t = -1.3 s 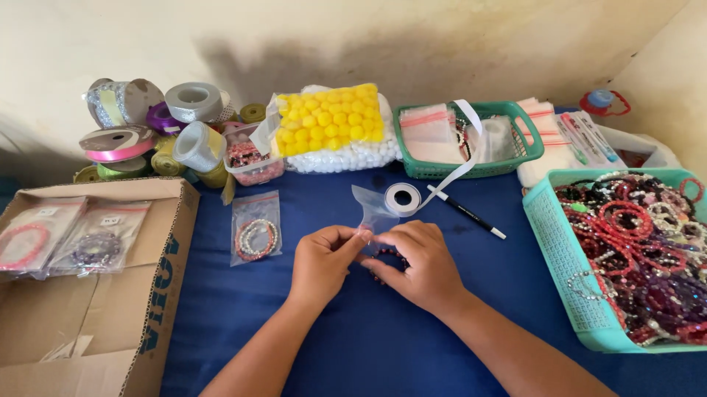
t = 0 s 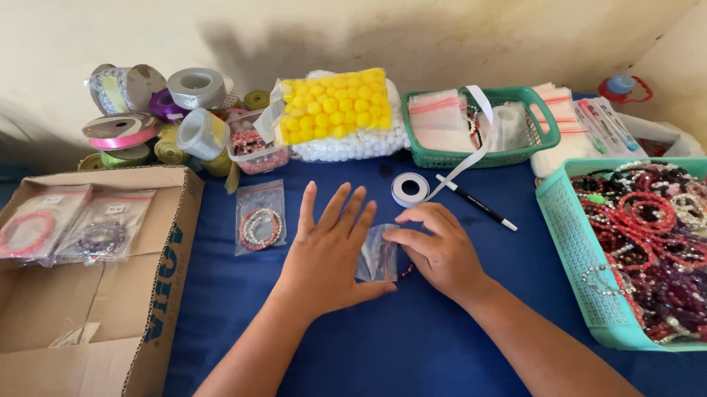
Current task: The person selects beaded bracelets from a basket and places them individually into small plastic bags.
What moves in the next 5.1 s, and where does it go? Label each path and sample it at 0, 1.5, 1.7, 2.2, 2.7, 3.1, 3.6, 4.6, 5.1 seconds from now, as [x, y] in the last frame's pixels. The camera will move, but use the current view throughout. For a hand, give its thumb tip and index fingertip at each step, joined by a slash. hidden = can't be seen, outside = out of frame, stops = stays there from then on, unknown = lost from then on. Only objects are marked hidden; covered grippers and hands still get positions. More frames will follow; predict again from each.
small clear zip bag: [376, 254] [357, 250] [352, 252] [359, 256] [365, 262] [366, 263] [369, 258] [384, 273] [385, 275]
dark and red beaded bracelet: [395, 261] [395, 261] [396, 256] [399, 257] [394, 256] [386, 258] [381, 260] [383, 278] [385, 281]
left hand: [395, 289]/[370, 203] [374, 273]/[364, 203] [369, 279]/[364, 214] [378, 282]/[369, 213] [387, 290]/[379, 219] [387, 292]/[381, 219] [390, 280]/[378, 214] [381, 245]/[385, 244] [372, 236]/[377, 236]
right hand: [398, 243]/[390, 234] [402, 286]/[394, 232] [399, 272]/[395, 246] [402, 252]/[404, 245] [410, 272]/[404, 232] [393, 270]/[385, 254] [392, 267]/[384, 252] [400, 241]/[393, 231] [398, 243]/[395, 245]

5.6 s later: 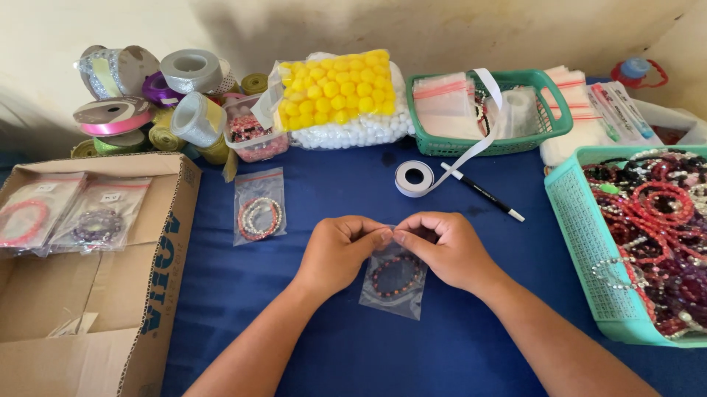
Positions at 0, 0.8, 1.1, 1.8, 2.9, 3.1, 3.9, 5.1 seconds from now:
small clear zip bag: [394, 276] [379, 258] [338, 236] [266, 213] stops
dark and red beaded bracelet: [395, 277] [378, 264] [332, 245] [267, 217] stops
coiled red beaded bracelet: [661, 204] [661, 204] [661, 204] [661, 204] [658, 195] [664, 189] [453, 236] [390, 252]
left hand: [386, 234]/[391, 234] [368, 217]/[369, 220] [323, 197]/[323, 192] [383, 239]/[375, 202] [619, 218]/[628, 205] [611, 216]/[622, 200] [449, 238]/[450, 222] [385, 213]/[379, 217]
right hand: [398, 236]/[394, 238] [406, 227]/[402, 224] [410, 222]/[404, 206] [410, 224]/[406, 211] [664, 223]/[661, 207] [666, 207]/[670, 203] [484, 227]/[481, 214] [429, 146]/[430, 140]

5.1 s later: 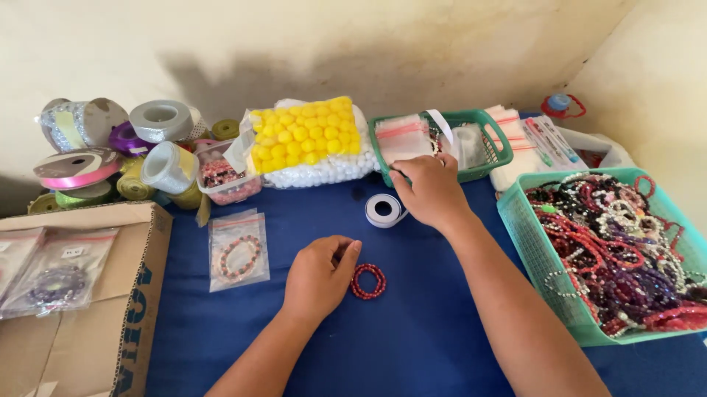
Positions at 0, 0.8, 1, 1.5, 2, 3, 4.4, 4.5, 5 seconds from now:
coiled red beaded bracelet: [368, 281] [368, 281] [368, 281] [370, 280] [398, 257] [379, 284] [377, 292] [374, 299] [366, 299]
small clear zip bag: hidden [359, 246] [352, 273] [342, 267] [350, 295] [355, 303] [378, 270] [375, 278] [368, 277]
left hand: [358, 243]/[352, 246] [352, 243]/[358, 241] [343, 243]/[351, 240] [334, 240]/[338, 240] [351, 264]/[360, 250] [361, 279]/[371, 252] [362, 259]/[369, 250] [359, 253]/[365, 253] [352, 242]/[359, 244]
right hand: [394, 178]/[394, 171] [358, 307]/[352, 293] [349, 321]/[350, 297] [375, 280]/[376, 260] [402, 247]/[402, 240] [380, 272]/[375, 254] [397, 244]/[388, 245] [393, 253]/[383, 251] [391, 251]/[384, 253]

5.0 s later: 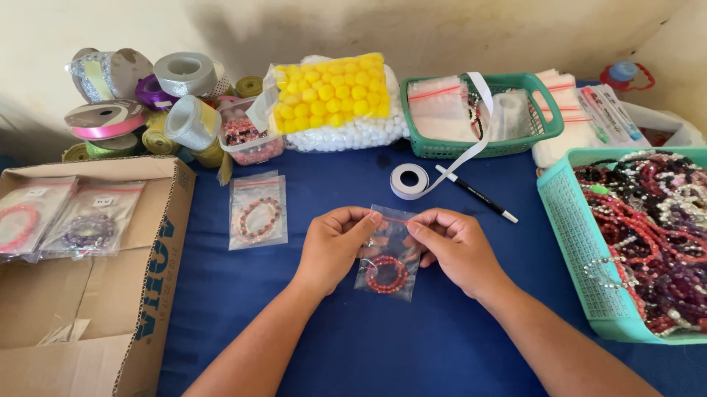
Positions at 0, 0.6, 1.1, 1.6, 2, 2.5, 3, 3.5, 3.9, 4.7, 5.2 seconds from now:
coiled red beaded bracelet: [386, 275] [383, 284] [371, 277] [357, 261] [256, 224] stops
small clear zip bag: [389, 253] [387, 268] [379, 258] [367, 238] [256, 207] stops
red bracelet with white beads: hidden hidden hidden hidden hidden hidden hidden [608, 218] [606, 190] [382, 237] [394, 247]
left hand: [374, 215]/[381, 218] [388, 228]/[391, 233] [370, 216]/[374, 224] [349, 203]/[353, 206] [231, 173]/[219, 167] [360, 211]/[354, 187] [528, 247]/[529, 230] [623, 218]/[633, 203] [629, 180]/[621, 171] [378, 221]/[387, 214] [409, 263]/[412, 250]
right hand: [415, 227]/[407, 229] [399, 237]/[393, 233] [406, 232]/[404, 238] [420, 219]/[411, 223] [424, 214]/[410, 217] [413, 224]/[407, 216] [595, 204]/[593, 200] [652, 228]/[654, 218] [692, 169]/[686, 163] [411, 265]/[410, 253] [408, 249]/[410, 242]

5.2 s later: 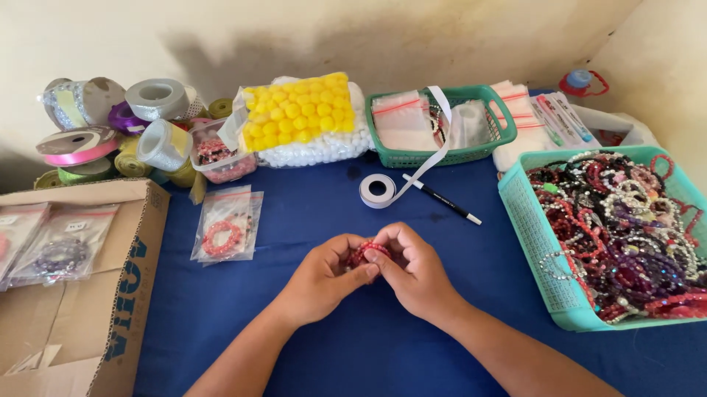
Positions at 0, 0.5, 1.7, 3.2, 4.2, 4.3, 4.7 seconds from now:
red bracelet with white beads: [366, 254] [367, 257] [367, 268] stops
small clear zip bag: hidden hidden hidden [333, 220] [327, 232] [313, 230] [317, 232]
left hand: [373, 268]/[376, 255] [356, 257]/[357, 247] [390, 104]/[385, 100] [356, 252]/[351, 252] [348, 254]/[352, 221] [340, 245]/[345, 228] [317, 239]/[319, 234]
right hand: [372, 255]/[374, 248] [379, 257]/[369, 237] [410, 95]/[412, 90] [359, 247]/[350, 238] [361, 247]/[358, 234] [364, 239]/[361, 222] [373, 286]/[364, 270]

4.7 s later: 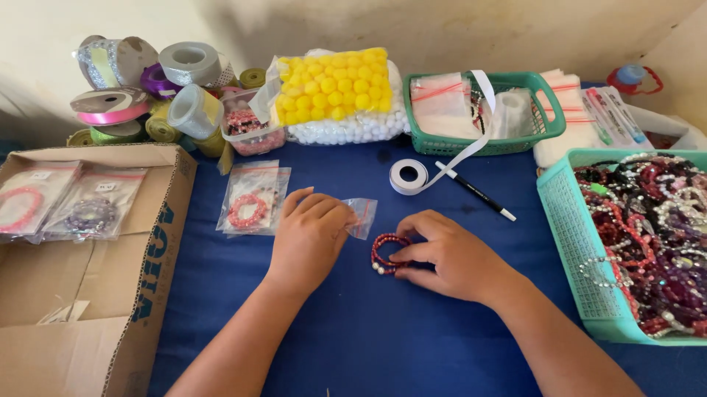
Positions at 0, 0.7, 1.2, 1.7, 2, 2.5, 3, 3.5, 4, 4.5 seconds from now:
red bracelet with white beads: [390, 254] [392, 224] [377, 239] [380, 234] [382, 239] [377, 236] [370, 238] [373, 242] [377, 247] [384, 245]
small clear zip bag: [348, 217] [341, 225] [346, 229] [340, 228] [342, 227] [342, 227] [340, 223] [345, 220] [378, 245] [390, 233]
left hand: [347, 224]/[349, 219] [358, 237]/[351, 232] [367, 246]/[368, 225] [369, 251]/[372, 224] [367, 248]/[375, 224] [366, 249]/[375, 222] [369, 246]/[377, 220] [371, 239]/[374, 209] [364, 232]/[384, 216] [369, 252]/[387, 208]
right hand: [402, 278]/[394, 260] [398, 239]/[402, 230] [384, 262]/[383, 249] [389, 261]/[369, 243] [391, 259]/[384, 229] [395, 248]/[389, 230] [390, 244]/[385, 234] [387, 252]/[372, 227] [405, 234]/[399, 232] [436, 220]/[436, 216]

